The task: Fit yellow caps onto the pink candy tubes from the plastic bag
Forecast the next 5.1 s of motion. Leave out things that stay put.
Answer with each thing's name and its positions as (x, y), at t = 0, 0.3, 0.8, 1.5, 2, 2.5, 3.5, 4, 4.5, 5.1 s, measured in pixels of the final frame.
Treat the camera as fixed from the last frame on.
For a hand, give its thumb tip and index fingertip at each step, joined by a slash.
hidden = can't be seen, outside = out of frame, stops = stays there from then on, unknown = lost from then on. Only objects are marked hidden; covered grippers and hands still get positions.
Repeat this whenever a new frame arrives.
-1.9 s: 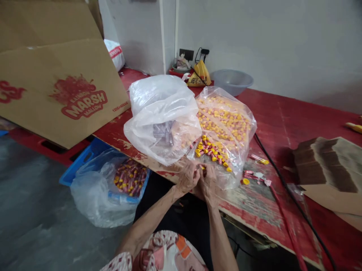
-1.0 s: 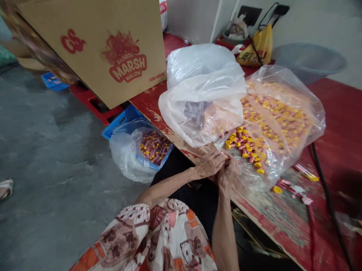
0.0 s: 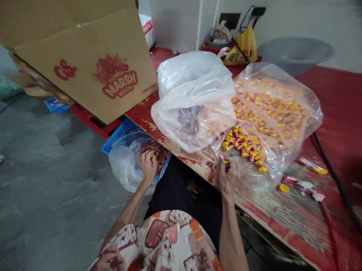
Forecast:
left hand: (153, 155)/(154, 151) (183, 133)/(185, 128) (176, 138)/(181, 136) (184, 137)/(186, 133) (189, 128)/(190, 123) (221, 159)/(220, 158) (220, 168)/(231, 164) (223, 169)/(226, 169) (219, 169)/(223, 169) (217, 166)/(222, 164)

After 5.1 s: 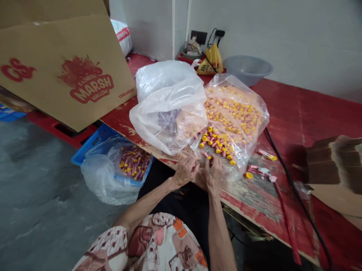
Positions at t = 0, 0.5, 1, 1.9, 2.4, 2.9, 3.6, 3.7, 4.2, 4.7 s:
pink candy tube with yellow cap: (208, 157) (208, 156) (208, 157) (209, 157) (208, 157) (207, 157) (206, 157) (209, 157) (200, 159) hidden
left hand: (196, 164)/(200, 162) (191, 164)/(194, 160) (170, 141)/(173, 135) (182, 161)/(186, 160) (141, 166)/(142, 163) (166, 141)/(168, 139) (189, 149)/(188, 148) (190, 151)/(190, 151) (196, 152)/(196, 152) (209, 163)/(212, 164)
right hand: (209, 158)/(208, 155) (209, 158)/(207, 156) (209, 158)/(207, 156) (210, 157)/(207, 156) (209, 157)/(206, 157) (209, 157)/(207, 156) (208, 158)/(205, 157) (211, 158)/(207, 156) (206, 160)/(202, 160) (220, 165)/(217, 160)

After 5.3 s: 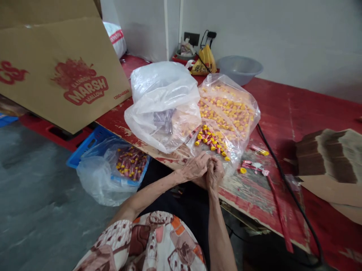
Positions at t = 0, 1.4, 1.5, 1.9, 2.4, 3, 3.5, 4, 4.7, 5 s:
left hand: (203, 164)/(208, 163) (199, 167)/(204, 164) (199, 166)/(204, 162) (197, 165)/(201, 159) (194, 166)/(198, 162) (191, 165)/(196, 161) stops
right hand: (212, 161)/(210, 158) (204, 153)/(200, 149) (204, 153)/(200, 149) (203, 152)/(200, 148) (203, 154)/(200, 150) stops

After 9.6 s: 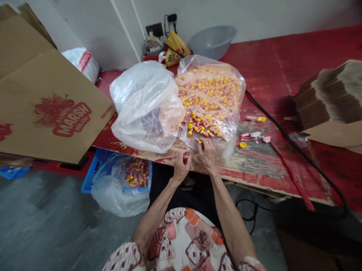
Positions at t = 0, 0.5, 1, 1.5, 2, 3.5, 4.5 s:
left hand: (189, 155)/(188, 152) (188, 155)/(188, 152) (189, 155)/(188, 152) (189, 155)/(188, 152) (189, 155)/(188, 151) (189, 154)/(188, 152) (196, 154)/(199, 149)

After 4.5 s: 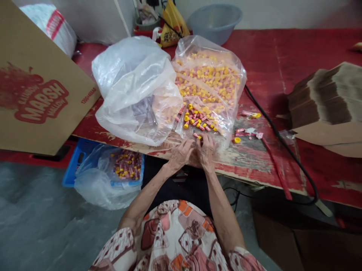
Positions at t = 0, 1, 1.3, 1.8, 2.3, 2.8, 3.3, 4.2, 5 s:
left hand: (191, 148)/(195, 142) (191, 146)/(193, 143) (190, 147)/(195, 143) (177, 147)/(180, 140) (183, 151)/(188, 144) (181, 150)/(184, 145) (181, 149)/(182, 144) (181, 149)/(180, 144) (180, 149)/(179, 144)

